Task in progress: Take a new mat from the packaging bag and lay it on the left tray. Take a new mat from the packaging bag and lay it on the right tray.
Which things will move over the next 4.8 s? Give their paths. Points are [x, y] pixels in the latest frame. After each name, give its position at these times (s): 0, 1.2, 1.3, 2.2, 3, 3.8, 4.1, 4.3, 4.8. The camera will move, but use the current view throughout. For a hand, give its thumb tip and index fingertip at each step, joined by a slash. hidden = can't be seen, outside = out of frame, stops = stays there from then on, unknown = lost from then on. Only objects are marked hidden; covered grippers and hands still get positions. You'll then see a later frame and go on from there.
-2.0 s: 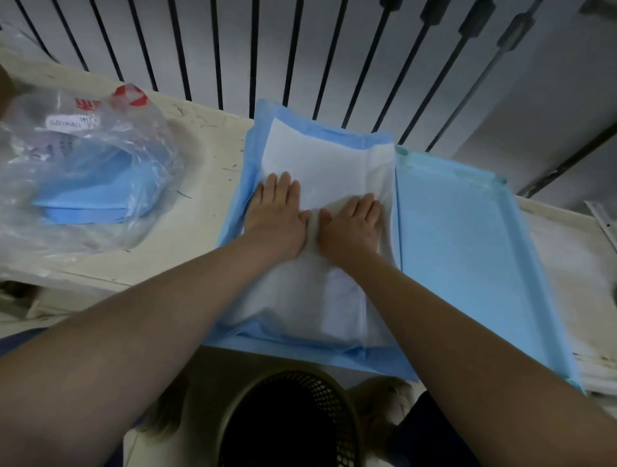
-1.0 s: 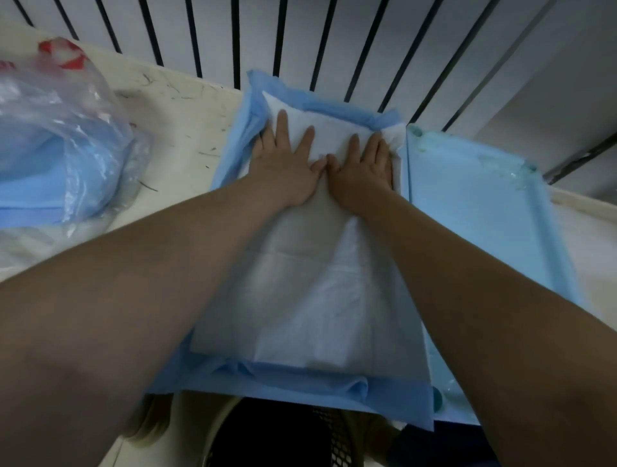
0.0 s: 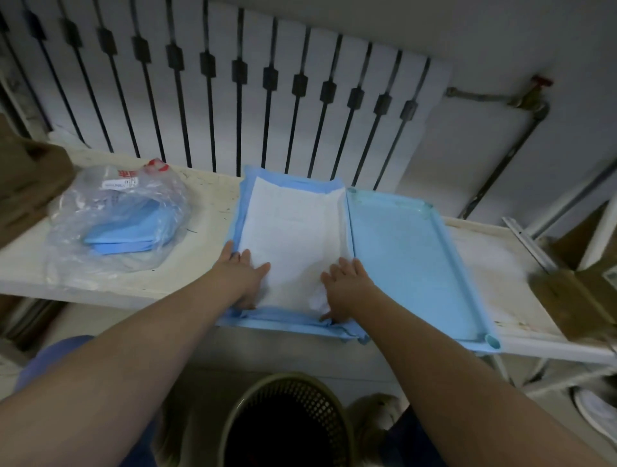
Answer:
blue and white absorbent mat: [128, 229] [128, 229] [128, 229] [128, 229] [128, 229] [138, 222] [160, 226] [169, 227] [206, 227]
clear plastic bag with red print: [118, 217] [118, 217] [118, 217] [118, 217] [147, 217] [142, 201] [140, 199] [139, 207] [165, 186]
left hand: [248, 300]/[267, 256] [286, 222]/[281, 202] [287, 211]/[280, 193] [264, 241]/[255, 215] [128, 247]/[116, 211] [143, 255]/[117, 212] [137, 254]/[116, 208] [137, 263]/[116, 218] [127, 189]/[143, 188]
right hand: [321, 312]/[325, 265] [305, 228]/[321, 214] [305, 216]/[319, 204] [282, 256]/[299, 247] [164, 243]/[168, 237] [168, 199]/[180, 191] [190, 191]/[192, 193] [197, 192]/[190, 194] [236, 192]/[230, 192]

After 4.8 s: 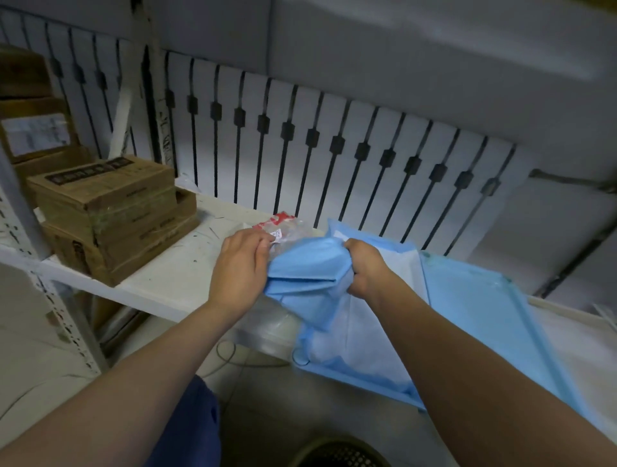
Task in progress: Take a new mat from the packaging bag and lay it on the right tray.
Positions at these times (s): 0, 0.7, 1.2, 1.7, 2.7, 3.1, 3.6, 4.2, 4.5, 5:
blue and white absorbent mat: [308, 276] [484, 334] [511, 315] [487, 356] [545, 343] [545, 363] [490, 344] [407, 330] [406, 332] [443, 338]
clear plastic bag with red print: [278, 236] [263, 264] stops
left hand: [263, 239]/[270, 238] [460, 311]/[465, 305] [466, 269]/[468, 277] [466, 349]/[436, 306] [509, 276]/[461, 244] [535, 303]/[472, 281] [455, 293]/[458, 255] [360, 288]/[369, 263] [388, 300]/[384, 268] [471, 370]/[452, 327]
right hand: [338, 249]/[331, 248] [512, 306]/[491, 314] [565, 323]/[555, 344] [533, 360]/[515, 352] outside/[613, 373] [588, 365]/[571, 369] [525, 359]/[538, 380] [447, 374]/[476, 365] [464, 367]/[478, 363] [600, 383]/[587, 375]

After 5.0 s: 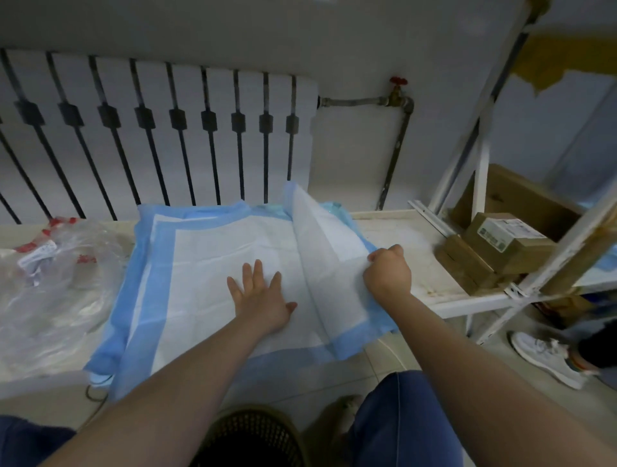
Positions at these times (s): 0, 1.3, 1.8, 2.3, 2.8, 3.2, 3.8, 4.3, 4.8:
blue and white absorbent mat: [255, 284] [278, 280] [264, 275] [265, 286] [260, 291] [226, 311] [242, 213] [247, 240] [237, 278]
left hand: [293, 300]/[275, 268] [278, 284]/[265, 270] [251, 247]/[245, 273] [260, 246]/[243, 268] [233, 259]/[232, 271] [222, 257]/[226, 259] [197, 153]/[213, 159] [170, 206]/[196, 203] [220, 271]/[218, 284]
right hand: [378, 266]/[374, 263] [330, 307]/[331, 308] [289, 265]/[284, 247] [254, 298]/[242, 286] [305, 268]/[287, 258] [246, 242]/[230, 235] [285, 150]/[291, 154] [282, 218]/[284, 218] [269, 246]/[281, 265]

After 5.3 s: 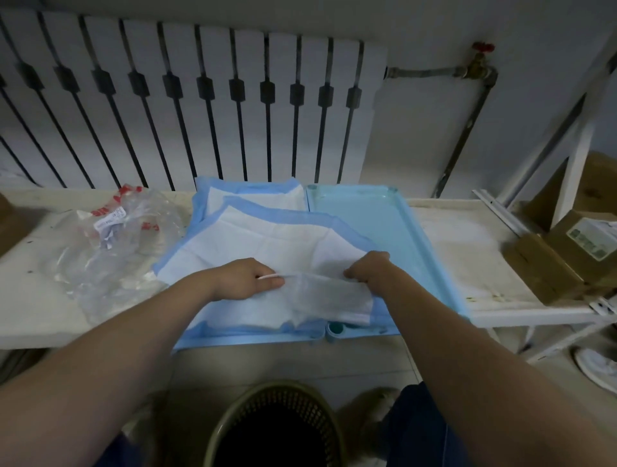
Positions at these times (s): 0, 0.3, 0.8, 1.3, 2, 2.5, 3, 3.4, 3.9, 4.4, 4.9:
blue and white absorbent mat: [280, 262] [286, 235] [293, 239] [298, 238] [294, 243] [288, 246] [299, 245] [303, 245] [301, 245] [308, 242] [337, 253]
left hand: [285, 278]/[259, 289] [289, 250]/[287, 267] [330, 258]/[337, 261] [262, 264]/[283, 244] [233, 250]/[245, 241] [208, 229]/[221, 239] [282, 250]/[285, 250] [283, 258]/[284, 242] [315, 253]/[315, 259] [326, 225]/[318, 237] [357, 276]/[369, 276]
right hand: [340, 273]/[370, 263] [377, 224]/[388, 205] [339, 272]/[342, 253] [362, 268]/[358, 263] [267, 262]/[276, 247] [291, 259]/[300, 262] [308, 262]/[309, 261] [372, 271]/[366, 270] [409, 278]/[402, 279] [385, 244]/[382, 273] [411, 262]/[401, 253]

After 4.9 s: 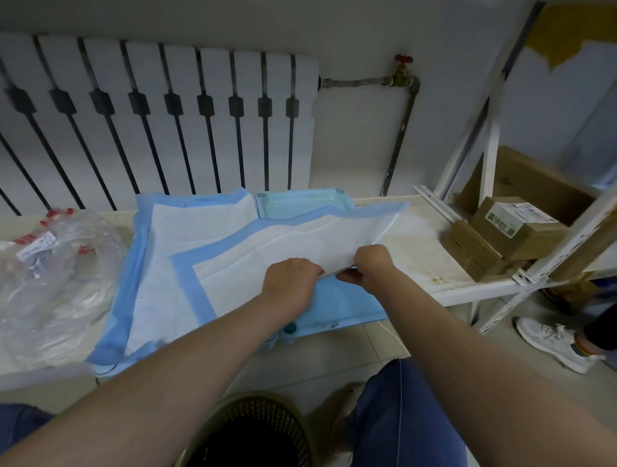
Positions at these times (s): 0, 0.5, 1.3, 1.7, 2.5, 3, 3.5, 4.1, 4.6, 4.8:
blue and white absorbent mat: [284, 255] [310, 278] [322, 272] [331, 268] [315, 257] [319, 255] [328, 258] [322, 260] stops
left hand: [304, 275]/[317, 274] [349, 263]/[339, 286] [305, 252]/[292, 231] [307, 253]/[295, 223] [275, 248]/[273, 208] [283, 260]/[283, 228] [281, 255]/[285, 234] [334, 273]/[318, 243] [310, 250]/[296, 234] [312, 237]/[299, 218]
right hand: [354, 256]/[345, 249] [379, 245]/[378, 240] [372, 264]/[372, 254] [376, 249]/[373, 226] [353, 244]/[358, 210] [368, 267]/[374, 228] [388, 269]/[387, 249] [348, 265]/[350, 240] [332, 259]/[347, 243] [323, 246]/[334, 230]

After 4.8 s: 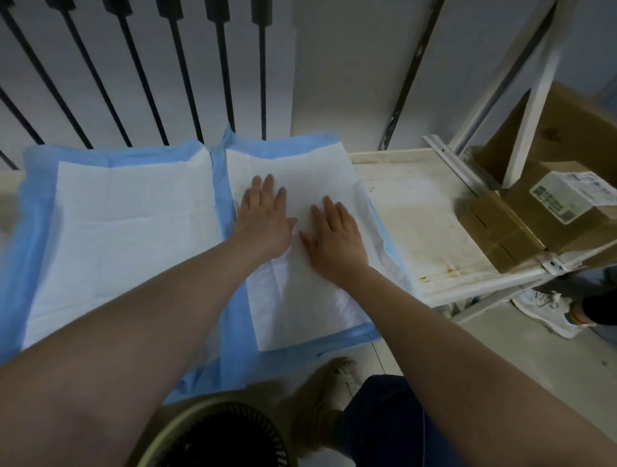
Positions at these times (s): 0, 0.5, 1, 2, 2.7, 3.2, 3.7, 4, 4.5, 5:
blue and white absorbent mat: [304, 246] [302, 254] [309, 257] [299, 237] [304, 245] [308, 243] [302, 243] [309, 250] [305, 246] [299, 240]
left hand: [294, 213]/[276, 185] [283, 196]/[259, 177] [287, 180]/[264, 156] [262, 308]/[292, 249] [277, 314]/[299, 261] [283, 322]/[285, 247] [286, 246]/[277, 194] [287, 188]/[269, 161] [293, 222]/[266, 181] [264, 315]/[270, 254]
right hand: [308, 227]/[324, 203] [310, 195]/[331, 181] [302, 173]/[319, 156] [344, 309]/[344, 238] [332, 312]/[350, 299] [310, 271]/[347, 237] [304, 208]/[334, 188] [294, 180]/[309, 161] [301, 202]/[320, 180] [315, 310]/[341, 247]

